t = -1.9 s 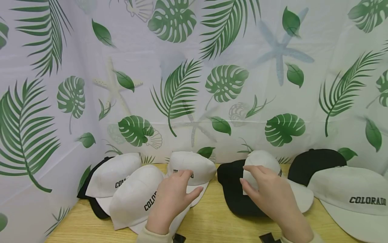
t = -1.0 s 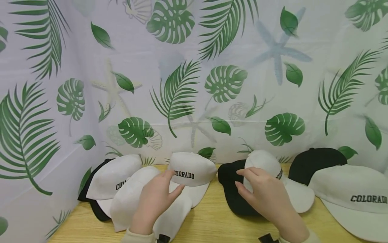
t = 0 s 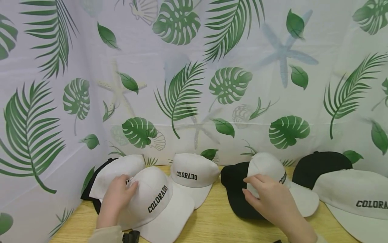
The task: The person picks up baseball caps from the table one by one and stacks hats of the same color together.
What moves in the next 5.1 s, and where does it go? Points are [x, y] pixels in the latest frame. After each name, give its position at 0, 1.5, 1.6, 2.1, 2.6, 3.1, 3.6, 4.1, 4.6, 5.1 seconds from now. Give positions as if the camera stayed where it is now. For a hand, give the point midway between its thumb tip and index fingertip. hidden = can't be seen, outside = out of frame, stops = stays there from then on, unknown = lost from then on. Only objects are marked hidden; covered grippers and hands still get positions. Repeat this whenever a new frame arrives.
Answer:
white Colorado baseball cap: [154, 201] [161, 199] [163, 197] [179, 199] [194, 205] [198, 208] [202, 227] [197, 202] [199, 203] [183, 215]
left hand: [145, 175] [154, 164] [157, 163] [173, 164] [190, 171] [196, 175] [197, 179] [190, 171] [178, 172] [176, 179]
right hand: [245, 182] [242, 185] [241, 185] [234, 186] [226, 183] [225, 185] [227, 194] [226, 189] [226, 188] [222, 197]

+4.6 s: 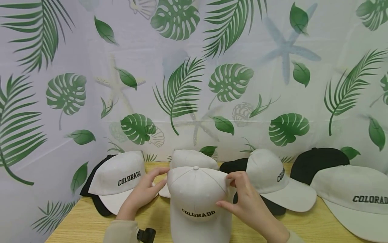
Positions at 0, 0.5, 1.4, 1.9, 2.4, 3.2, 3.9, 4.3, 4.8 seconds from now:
white Colorado baseball cap: [199, 205] [189, 212] [193, 210] [191, 212] [189, 215] stops
white Colorado baseball cap: [193, 159] [193, 159] [193, 159] [193, 159] [193, 159] [193, 159] [193, 159] [187, 169] [187, 169]
left hand: [177, 170] [175, 176] [180, 180] [184, 181] [184, 182] [182, 183] [170, 182] [168, 177] [172, 175]
right hand: [226, 186] [221, 195] [222, 194] [212, 209] [197, 240] outside stops

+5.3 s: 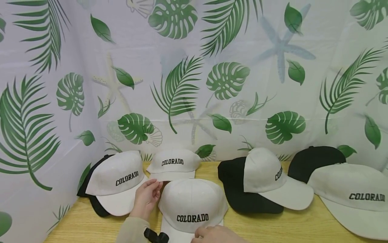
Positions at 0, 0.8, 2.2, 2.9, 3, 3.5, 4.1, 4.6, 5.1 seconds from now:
white Colorado baseball cap: [193, 212] [192, 212] [184, 227] stops
white Colorado baseball cap: [173, 165] [167, 155] [194, 154] [207, 167] [205, 170] [193, 184] [191, 187] [188, 196] [188, 202]
left hand: [168, 176] [166, 170] [186, 168] [186, 169] [181, 168] [171, 177] [172, 186] [174, 195] [176, 199]
right hand: outside outside [226, 170] [236, 169] [234, 169] [228, 173] [220, 187] [215, 199] [213, 210]

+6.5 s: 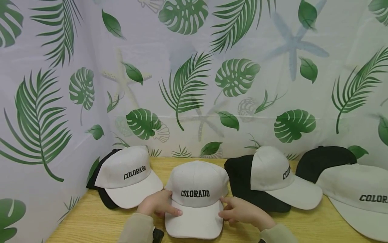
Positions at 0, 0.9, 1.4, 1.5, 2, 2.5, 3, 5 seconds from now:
right hand: [223, 200] [221, 204] [221, 205] [221, 204] [221, 201] [224, 197] [237, 188] unknown

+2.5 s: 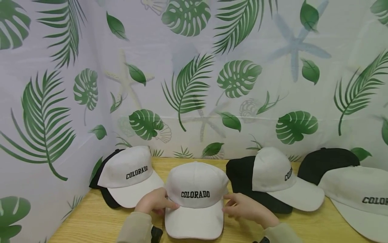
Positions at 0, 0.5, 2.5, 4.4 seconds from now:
white Colorado baseball cap: [283, 178] [283, 178] hidden [235, 158]
right hand: [226, 197] [238, 189] unknown

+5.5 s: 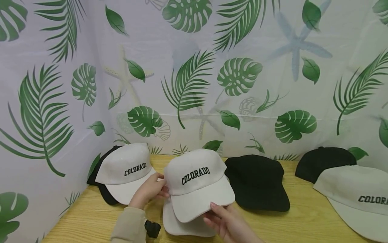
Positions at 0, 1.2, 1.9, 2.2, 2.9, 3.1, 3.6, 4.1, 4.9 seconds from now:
white Colorado baseball cap: [198, 183] [202, 191] [194, 184] [194, 186] [195, 190] stops
left hand: [175, 175] [181, 178] [180, 177] [180, 181] [181, 186] stops
right hand: [213, 194] [232, 186] [219, 189] [218, 193] [220, 197] [221, 196] [222, 196] [223, 199] [221, 193]

